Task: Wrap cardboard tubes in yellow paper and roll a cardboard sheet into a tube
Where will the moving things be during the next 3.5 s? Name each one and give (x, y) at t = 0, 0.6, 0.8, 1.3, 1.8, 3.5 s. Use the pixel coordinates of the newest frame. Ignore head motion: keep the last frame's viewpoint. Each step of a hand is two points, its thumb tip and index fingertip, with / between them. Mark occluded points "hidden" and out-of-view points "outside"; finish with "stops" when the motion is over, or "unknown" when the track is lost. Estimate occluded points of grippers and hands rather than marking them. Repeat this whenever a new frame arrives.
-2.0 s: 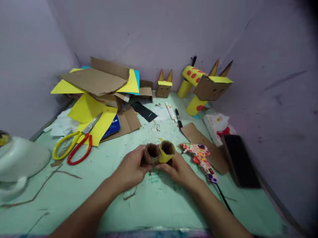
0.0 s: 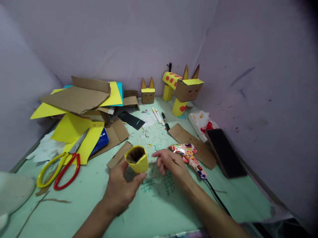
yellow paper-covered tube: (137, 160) (152, 166) (154, 164) (157, 162) (163, 155) (159, 166)
red and yellow scissors: (67, 161) (67, 161) (67, 161) (67, 161) (67, 161) (113, 185)
left hand: (145, 170)/(140, 158) (142, 181)/(151, 166) (131, 171)/(136, 165) (150, 179)/(151, 173) (138, 166)/(138, 159) (104, 181)/(117, 166)
right hand: (160, 154)/(151, 157) (142, 181)/(141, 161) (143, 177)/(145, 158) (150, 168)/(148, 160) (165, 139)/(154, 147) (150, 177)/(150, 160)

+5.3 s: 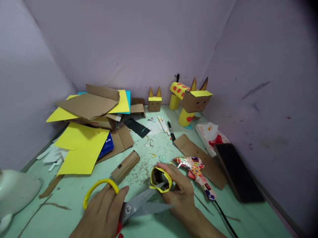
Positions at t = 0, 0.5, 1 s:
yellow paper-covered tube: (161, 180) (160, 182) (160, 190)
right hand: (158, 183)/(156, 167) (155, 183)/(155, 167) (151, 212)/(147, 176)

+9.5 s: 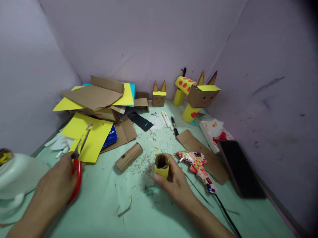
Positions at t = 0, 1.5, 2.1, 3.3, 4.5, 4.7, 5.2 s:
yellow paper-covered tube: (161, 167) (163, 178) (161, 178) (157, 118) (149, 113) stops
brown cardboard tube: (129, 157) hidden (147, 179) (132, 163) (141, 185) (141, 185) (148, 190)
red and yellow scissors: (76, 159) (75, 162) (75, 162) (75, 162) (76, 157) (67, 168) (64, 173)
right hand: (154, 175)/(156, 160) (153, 192)/(153, 173) (153, 193)/(149, 168) (155, 110)/(157, 108) (150, 173)/(156, 175) (150, 174)/(156, 176) unknown

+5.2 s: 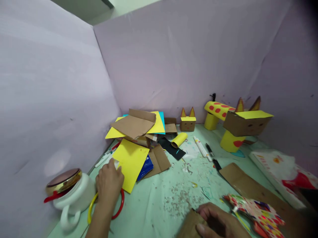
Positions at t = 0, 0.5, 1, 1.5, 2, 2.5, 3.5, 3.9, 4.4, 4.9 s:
notched yellow paper sheet: (131, 161) (130, 157) (174, 183) (208, 208) (205, 218) (202, 212) (199, 203) stops
left hand: (119, 170)/(115, 163) (127, 182)/(131, 179) (165, 216)/(170, 222) outside outside outside outside/(222, 233) outside/(228, 226) outside/(236, 233) outside/(232, 229)

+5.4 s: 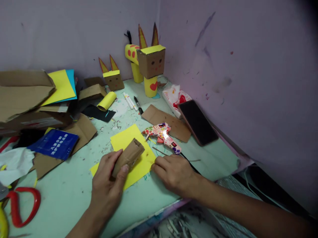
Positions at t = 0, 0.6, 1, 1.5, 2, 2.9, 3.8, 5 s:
brown cardboard tube: (129, 157) (139, 165) (140, 163) (142, 162) (142, 162) (137, 167) (139, 166) hidden
notched yellow paper sheet: (127, 149) (125, 149) (125, 149) (128, 148) (129, 148) (129, 151) (130, 152) (132, 153)
left hand: (125, 164)/(123, 152) (137, 175)/(136, 158) (136, 176)/(137, 158) (135, 176)/(138, 156) (134, 178)/(137, 158) (129, 182)/(132, 162) (134, 184)/(131, 165) unknown
right hand: (157, 167)/(156, 171) (155, 163)/(151, 165) (154, 160)/(150, 163) (152, 168)/(150, 150) (148, 164)/(152, 154) (146, 171)/(146, 172) (148, 166)/(155, 165) (159, 183)/(154, 149)

